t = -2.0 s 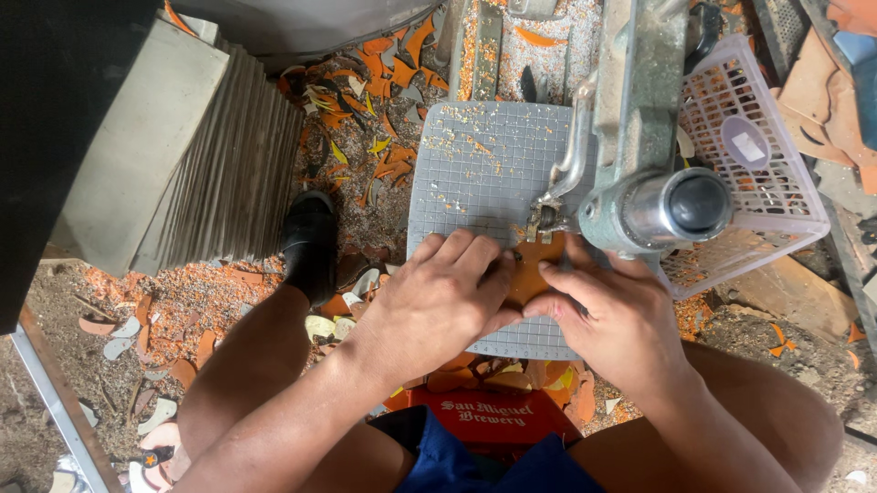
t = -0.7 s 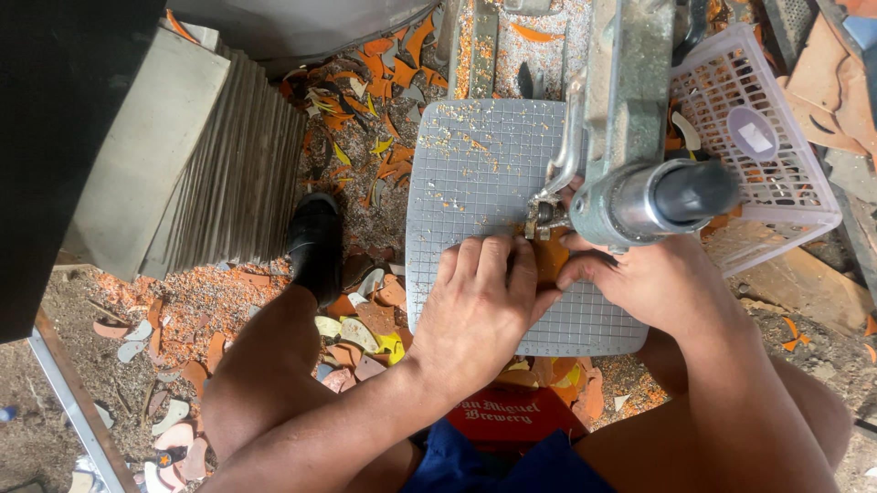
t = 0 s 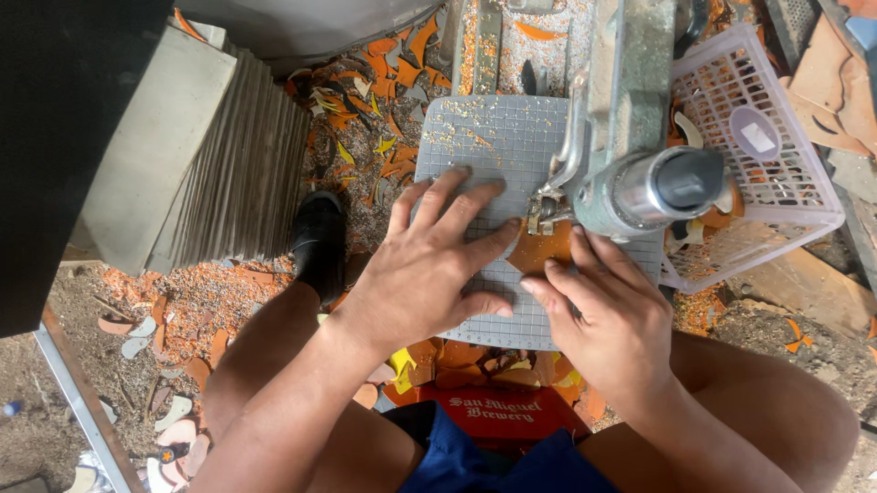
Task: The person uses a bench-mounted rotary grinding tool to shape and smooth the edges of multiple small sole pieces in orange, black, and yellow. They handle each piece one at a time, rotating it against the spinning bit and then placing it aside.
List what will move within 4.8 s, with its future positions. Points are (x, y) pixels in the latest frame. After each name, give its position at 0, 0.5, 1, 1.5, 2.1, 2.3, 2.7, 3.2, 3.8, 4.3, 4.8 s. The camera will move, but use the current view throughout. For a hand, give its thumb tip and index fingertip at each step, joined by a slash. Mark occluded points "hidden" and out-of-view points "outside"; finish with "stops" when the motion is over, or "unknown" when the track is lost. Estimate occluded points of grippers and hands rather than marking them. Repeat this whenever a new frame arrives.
brownish-orange sole piece: (543, 244) (546, 230) (544, 220) (542, 206) (540, 189) (537, 181) (532, 173) (529, 165) (569, 129) hidden hidden
thin brownish-orange offcut: hidden hidden hidden hidden hidden hidden hidden hidden (545, 154) (457, 126) hidden
left hand: (505, 318)/(514, 230) (519, 320)/(521, 213) (526, 316)/(520, 207) (529, 305)/(515, 202) (531, 297)/(513, 195) (532, 294)/(511, 194) (533, 292)/(507, 190) (536, 283)/(504, 182) (521, 209)/(557, 181) (426, 125)/(421, 104) (383, 164)/(361, 130)
right hand: (533, 282)/(552, 261) (558, 279)/(563, 259) (569, 264)/(563, 248) (574, 251)/(566, 234) (583, 239)/(576, 213) (564, 234)/(581, 204) (562, 226)/(578, 185) (587, 198)/(587, 179) (598, 182)/(619, 140) (659, 249)/(676, 255) (445, 332)/(456, 314)

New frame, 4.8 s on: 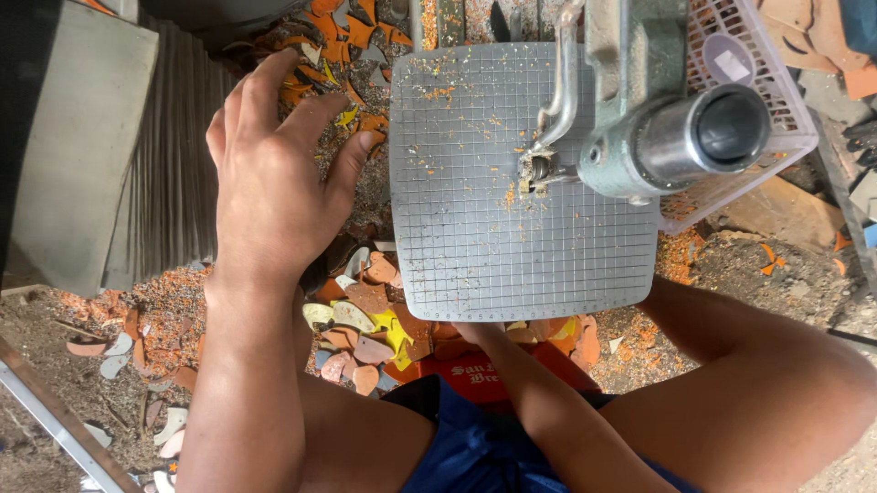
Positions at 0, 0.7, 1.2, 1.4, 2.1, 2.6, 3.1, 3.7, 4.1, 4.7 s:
curved orange sole piece: hidden (591, 260) (542, 254) (539, 247) (540, 237) (541, 236) (545, 235) (557, 220) (558, 216) (550, 208)
left hand: (365, 142)/(336, 107) (466, 203)/(457, 172) (525, 332)/(518, 254) (525, 311)/(516, 250) (518, 293)/(517, 235) (520, 295)/(514, 239) (534, 285)/(522, 226) (564, 268)/(534, 215) (568, 255)/(533, 210) (528, 291)/(522, 176)
right hand: (443, 311)/(450, 292) (594, 331)/(578, 308) (567, 298)/(565, 246) (564, 288)/(563, 241) (546, 278)/(562, 233) (551, 272)/(559, 232) (548, 263)/(562, 234) (577, 241)/(575, 207) (577, 229)/(575, 190) (543, 249)/(558, 227)

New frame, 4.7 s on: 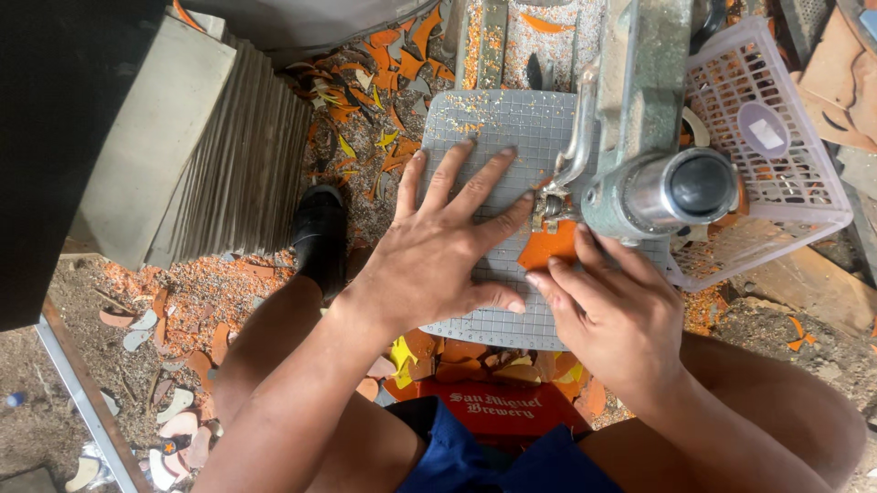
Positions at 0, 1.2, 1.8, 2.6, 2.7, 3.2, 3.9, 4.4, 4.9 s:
curved orange sole piece: (550, 237) (548, 197) (543, 178) (544, 169) (544, 167) (582, 129) hidden hidden hidden
left hand: (518, 313)/(527, 204) (540, 304)/(518, 187) (542, 292)/(514, 178) (542, 290)/(509, 172) (542, 289)/(508, 172) (514, 200)/(550, 174) (373, 121)/(355, 93) (376, 148)/(364, 134) (439, 214)/(435, 184)
right hand: (538, 275)/(554, 256) (587, 249)/(576, 231) (583, 234)/(583, 190) (574, 215)/(583, 183) (584, 208)/(583, 179) (642, 173)/(646, 156) (669, 229)/(696, 214) (478, 347)/(479, 331) (562, 358)/(549, 326)

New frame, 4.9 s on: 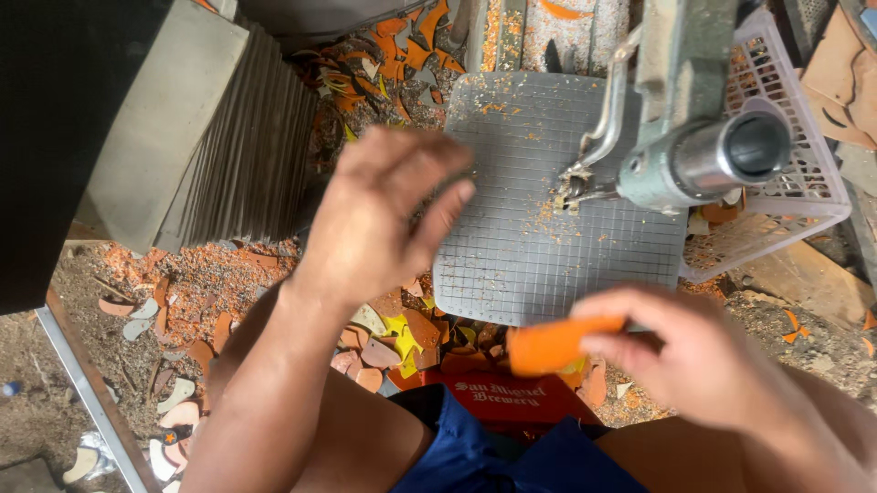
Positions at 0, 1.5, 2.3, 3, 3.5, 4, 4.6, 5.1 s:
curved orange sole piece: (562, 342) (565, 251) (578, 246) (580, 240) (576, 228) (577, 216) (574, 199) (574, 181)
left hand: (467, 198)/(464, 166) (535, 306)/(542, 249) (549, 288)/(552, 233) (580, 281)/(560, 223) (516, 252)/(540, 241) (543, 254)/(553, 196) (554, 248)/(550, 186) (552, 242)/(547, 179)
right hand: (585, 347)/(572, 315) (568, 290)/(582, 252) (583, 275)/(600, 252) (600, 265)/(596, 227) (564, 269)/(582, 250) (585, 261)/(590, 247) (604, 245)/(596, 232) (605, 230)/(609, 212)

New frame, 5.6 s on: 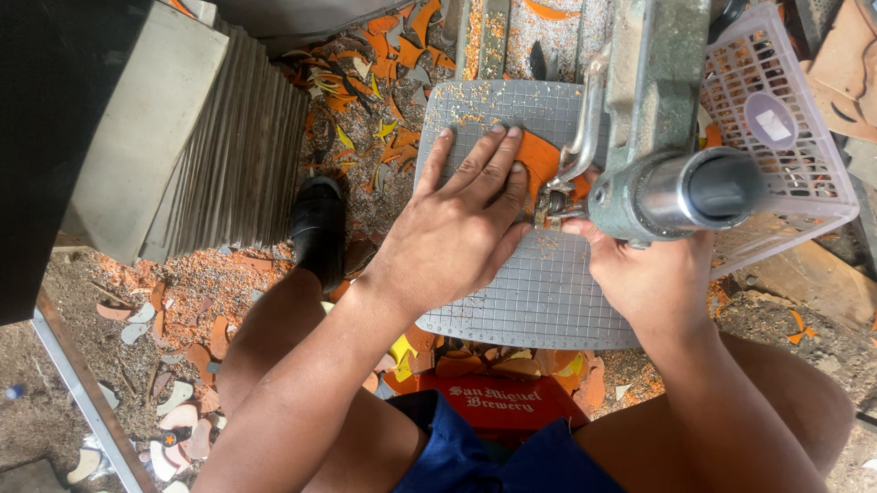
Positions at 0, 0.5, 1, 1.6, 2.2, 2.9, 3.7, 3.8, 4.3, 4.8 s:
curved orange sole piece: (547, 166) (546, 158) (558, 121) (756, 131) hidden hidden hidden hidden hidden hidden
wide orange sole piece with hole: hidden hidden hidden hidden hidden hidden (573, 275) (567, 276) (547, 259) (545, 252)
thin orange offcut: hidden hidden (527, 185) (452, 115) hidden hidden hidden hidden hidden hidden
left hand: (522, 233)/(520, 173) (521, 225)/(517, 168) (488, 194)/(506, 153) (416, 117)/(436, 82) (394, 159)/(379, 122) (406, 173)/(394, 138) (454, 210)/(449, 180) (461, 216)/(455, 188) (519, 321)/(505, 279) (515, 304)/(500, 270)
right hand: (575, 217)/(589, 182) (584, 203)/(599, 174) (603, 175)/(620, 152) (760, 156)/(831, 132) (475, 326)/(484, 307) (473, 305)/(476, 307) (567, 355)/(559, 326) (552, 348)/(557, 317) (568, 294)/(559, 263) (564, 282)/(557, 257)

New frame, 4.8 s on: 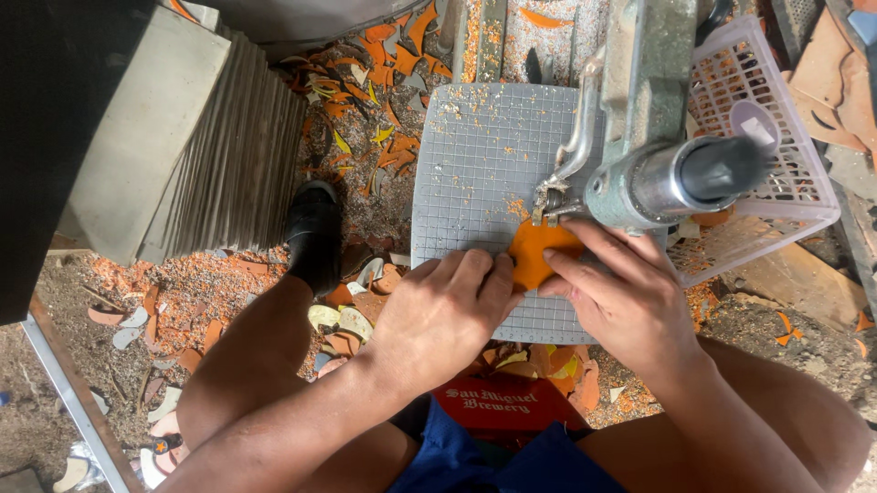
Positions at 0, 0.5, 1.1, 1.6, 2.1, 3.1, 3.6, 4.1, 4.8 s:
wide orange sole piece with hole: (543, 252) (543, 255) (545, 247) (545, 244) (551, 233) (546, 221) (552, 215) (547, 204) (540, 186)
left hand: (514, 303)/(499, 270) (512, 307)/(500, 274) (525, 300)/(509, 269) (538, 294)/(520, 262) (547, 280)/(525, 257) (482, 236)/(510, 205) (495, 249)/(513, 217) (492, 239)/(511, 212) (482, 240)/(506, 204)
right hand: (562, 282)/(555, 257) (563, 287)/(560, 265) (580, 267)/(570, 254) (589, 254)/(573, 238) (576, 245)/(582, 216) (530, 282)/(567, 241) (534, 278)/(577, 271) (542, 265)/(584, 248) (552, 250)/(568, 170)

